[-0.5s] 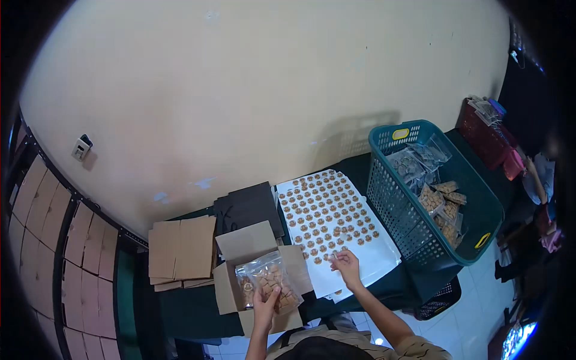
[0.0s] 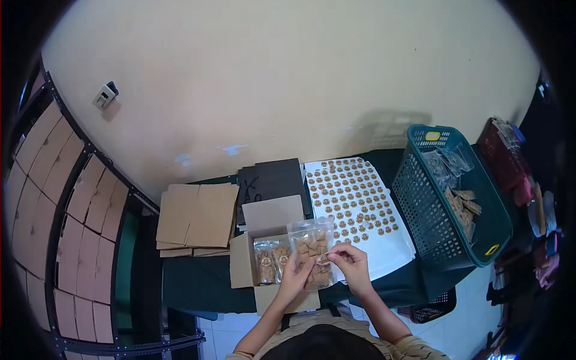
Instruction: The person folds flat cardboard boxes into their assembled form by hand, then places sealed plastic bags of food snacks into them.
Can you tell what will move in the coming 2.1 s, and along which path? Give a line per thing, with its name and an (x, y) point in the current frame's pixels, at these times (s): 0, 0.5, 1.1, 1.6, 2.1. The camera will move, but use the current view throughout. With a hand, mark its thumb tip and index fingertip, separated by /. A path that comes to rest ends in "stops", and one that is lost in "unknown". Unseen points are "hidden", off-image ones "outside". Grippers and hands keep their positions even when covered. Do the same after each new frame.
clear zip bag of brown snacks: (312, 253) (310, 249) (307, 243) (304, 244) (298, 249)
small round brown sticker: (323, 258) (313, 259) (310, 253) (305, 250) (298, 257)
left hand: (312, 258)/(309, 250) (303, 253)/(304, 244) (310, 250)/(304, 236) (302, 249)/(301, 239) (294, 257)/(296, 259)
right hand: (330, 257)/(330, 253) (317, 260)/(319, 252) (316, 253)/(321, 244) (313, 249)/(314, 240) (304, 262)/(306, 247)

